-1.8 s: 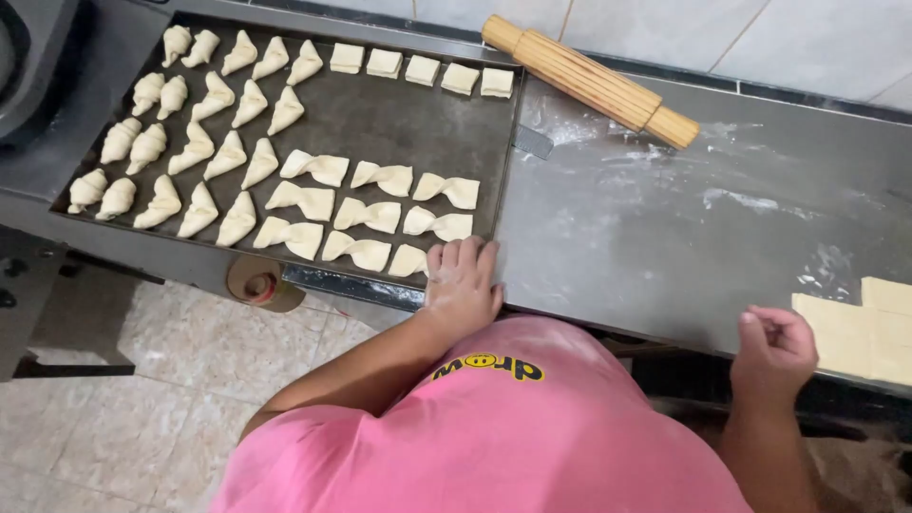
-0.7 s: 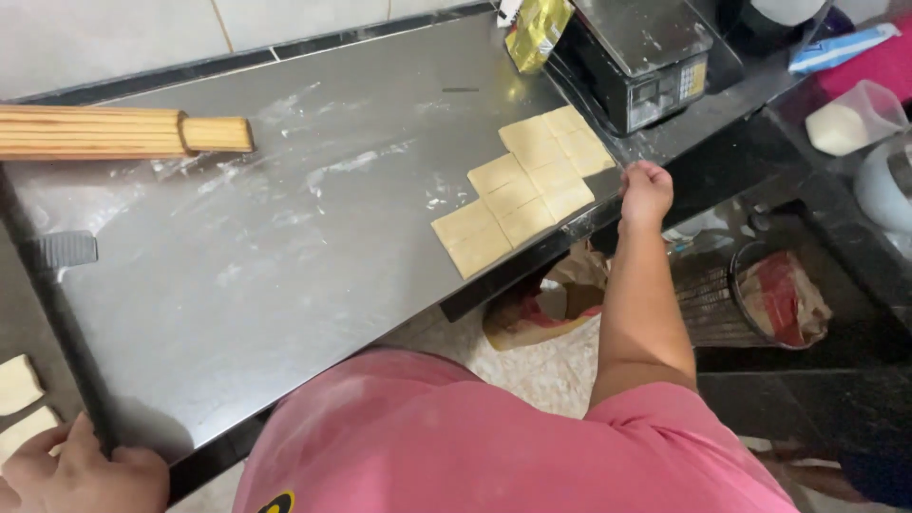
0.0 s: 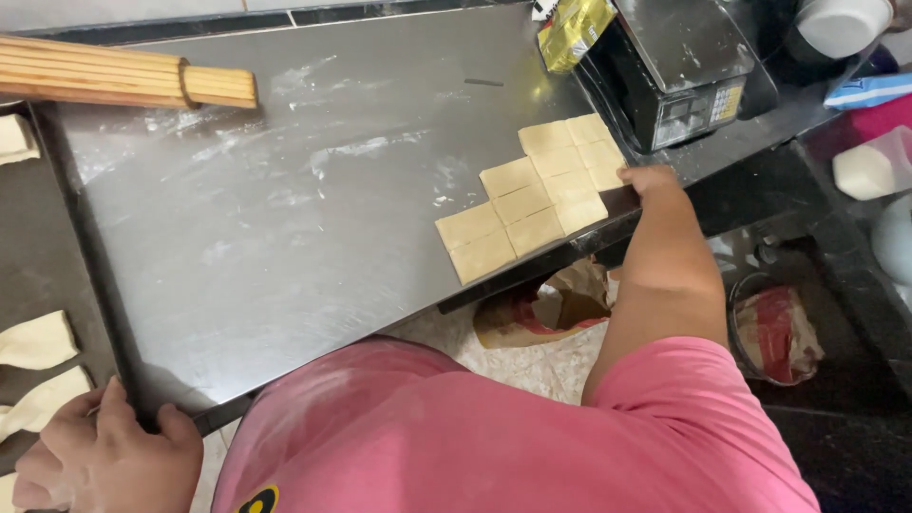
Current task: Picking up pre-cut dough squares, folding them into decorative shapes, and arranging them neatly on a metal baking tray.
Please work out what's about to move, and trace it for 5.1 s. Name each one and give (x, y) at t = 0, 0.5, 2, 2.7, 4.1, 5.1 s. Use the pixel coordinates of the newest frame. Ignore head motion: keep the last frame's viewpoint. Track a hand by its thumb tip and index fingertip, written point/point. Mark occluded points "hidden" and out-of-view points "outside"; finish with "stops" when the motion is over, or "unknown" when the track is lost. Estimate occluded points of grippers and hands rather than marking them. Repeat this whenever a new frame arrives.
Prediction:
pale dough rectangle: (604, 165) (607, 166) (193, 422) outside outside outside
left hand: (147, 415)/(119, 389) (156, 409)/(118, 383) (197, 439)/(181, 414) outside outside outside
right hand: (616, 174)/(650, 177) (614, 173)/(624, 168) (206, 420)/(193, 412) outside outside outside

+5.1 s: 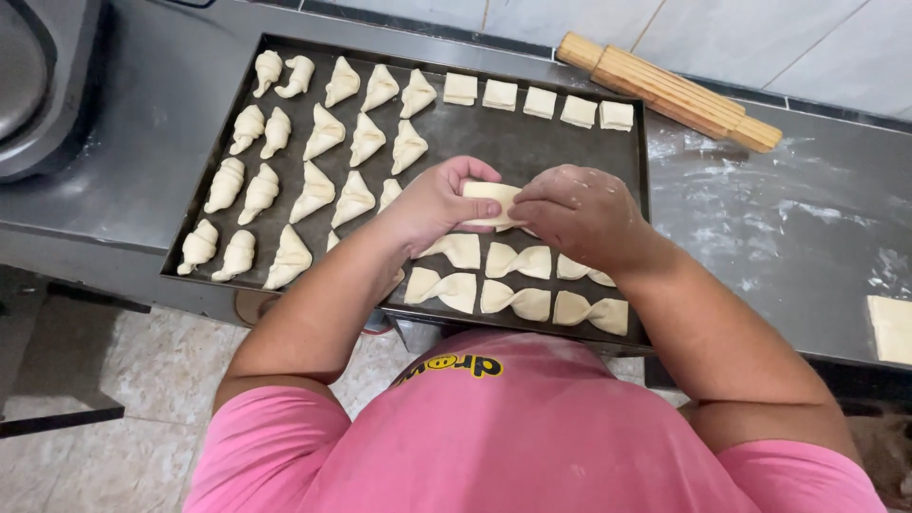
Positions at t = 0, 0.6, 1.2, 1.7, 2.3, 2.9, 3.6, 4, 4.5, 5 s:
pale dough rectangle: (493, 204) (513, 207) (513, 187) (498, 160) (463, 179) (464, 182) (464, 182) (462, 184) (461, 186) (462, 179)
left hand: (504, 209)/(495, 179) (508, 210)/(503, 183) (495, 186)/(505, 161) (477, 155)/(489, 132) (438, 167)/(440, 161) (435, 159)/(445, 168) (452, 171)/(459, 179) (450, 177)/(453, 187) (449, 185)/(452, 189) (455, 199)/(460, 209)
right hand: (516, 215)/(516, 210) (514, 231)/(531, 208) (549, 208)/(534, 194) (534, 179)/(524, 150) (478, 179)/(483, 172) (483, 180)/(482, 164) (475, 186)/(476, 173) (474, 191)/(474, 183) (471, 187)/(475, 182) (459, 224)/(474, 217)

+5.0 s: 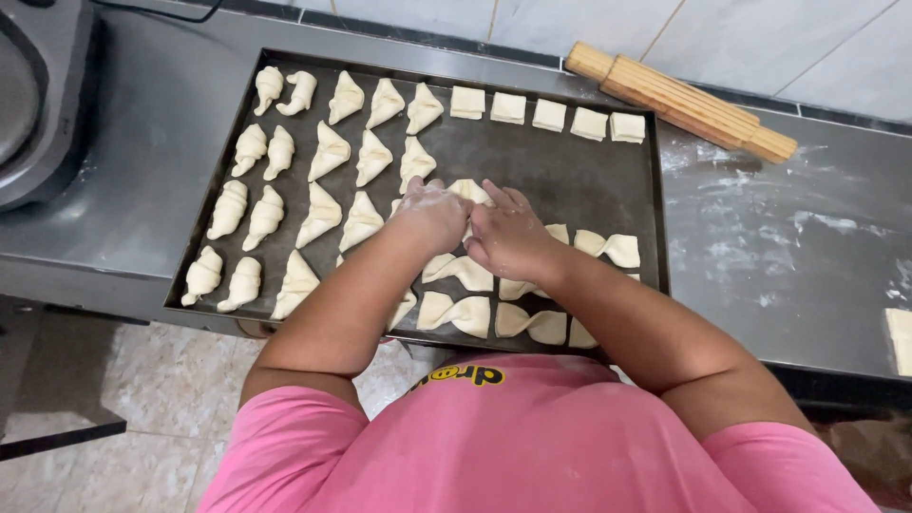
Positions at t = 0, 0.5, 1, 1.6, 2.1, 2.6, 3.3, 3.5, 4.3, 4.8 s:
pale dough rectangle: (469, 195) (468, 196) (474, 200) (464, 201) (453, 171) (460, 177) (456, 179) (455, 179) (433, 172) (433, 172)
left hand: (461, 216)/(466, 225) (459, 217)/(460, 226) (454, 202)/(456, 211) (399, 132)/(410, 130) (392, 130)/(404, 131) (397, 138)/(409, 138) (399, 140)/(411, 139) (404, 139)/(410, 141) (561, 281)/(570, 288) (631, 326)/(638, 326)
right hand: (466, 243)/(482, 235) (472, 241)/(481, 234) (484, 231)/(482, 216) (456, 211)/(458, 197) (451, 165)/(454, 154) (458, 175)/(466, 157) (458, 174)/(460, 160) (466, 169)/(466, 157) outside outside

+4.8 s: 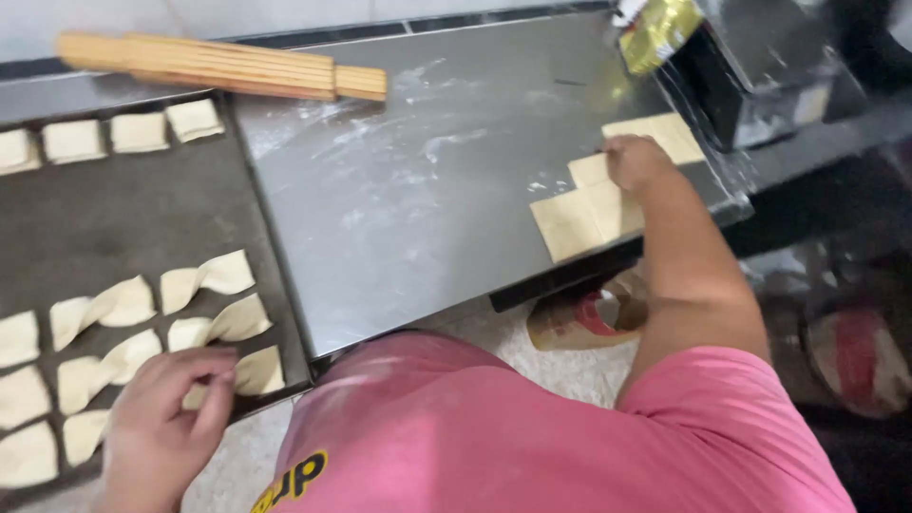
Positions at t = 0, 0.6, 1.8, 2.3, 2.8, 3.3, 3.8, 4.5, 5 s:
pale dough rectangle: (591, 170) (601, 160) (332, 291) outside outside (50, 226) stops
left hand: (222, 372)/(231, 368) (276, 372)/(278, 367) (314, 281)/(307, 263) outside outside/(6, 179) outside outside outside outside
right hand: (617, 153)/(602, 151) (616, 139)/(629, 140) (373, 280)/(372, 258) outside (57, 268)/(43, 245) (72, 302)/(76, 280) (222, 332)/(218, 325) (197, 347)/(192, 342) (169, 343)/(163, 341)

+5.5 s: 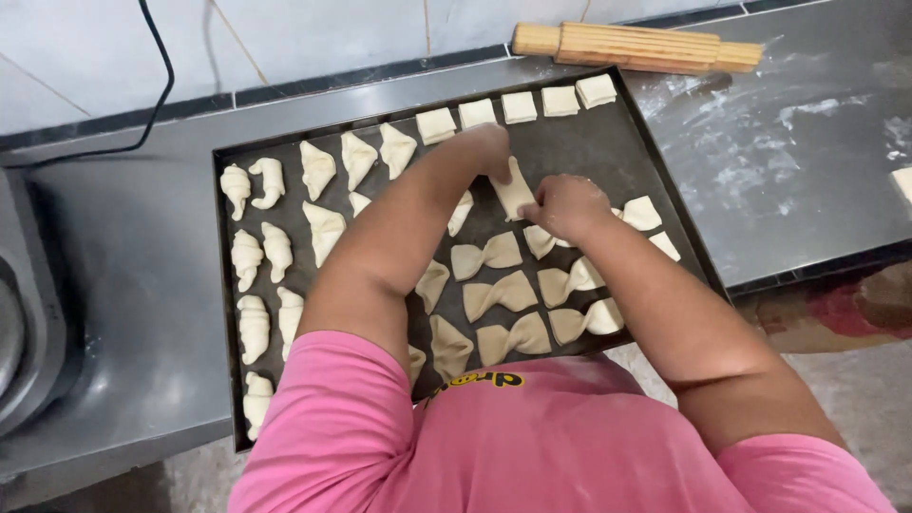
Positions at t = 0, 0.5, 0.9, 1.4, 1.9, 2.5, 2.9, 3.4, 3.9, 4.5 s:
pale dough rectangle: (513, 190) (492, 195) (494, 199) (497, 197) (491, 202) (491, 189) stops
left hand: (509, 180)/(501, 164) (501, 177)/(501, 163) (502, 178)/(505, 170) (505, 176)/(510, 166) (485, 181)/(489, 177) (472, 190)/(481, 198) (468, 193)/(478, 197) (472, 190)/(482, 194) (459, 197)/(485, 194) (460, 200)/(483, 199)
right hand: (520, 208)/(544, 208) (501, 211)/(514, 198) (521, 227)/(508, 209) (509, 218)/(510, 212) (483, 200)/(488, 196) (488, 217)/(489, 199) (473, 235)/(484, 191) (469, 237)/(484, 191) (470, 234)/(489, 194) (491, 205)/(497, 177)

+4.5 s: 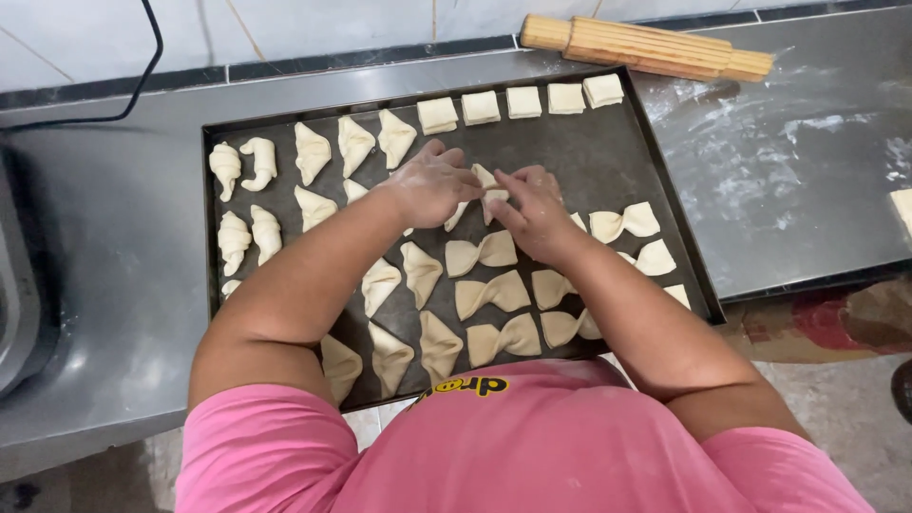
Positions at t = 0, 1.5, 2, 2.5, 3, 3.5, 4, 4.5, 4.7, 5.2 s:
pale dough rectangle: outside outside outside outside outside (649, 261) (533, 182) stops
left hand: (458, 196)/(482, 197) (465, 211)/(465, 201) (433, 199)/(441, 192) (518, 273)/(534, 257) (688, 256)/(706, 236) (637, 259)/(625, 243) (537, 159)/(536, 151) (527, 159)/(535, 152) (538, 160)/(544, 152) (529, 159)/(537, 155)
right hand: (490, 204)/(498, 175) outside outside outside outside (667, 267)/(677, 255) (541, 196)/(556, 185) (544, 198)/(544, 184) (558, 205)/(541, 193) (540, 194)/(541, 188)

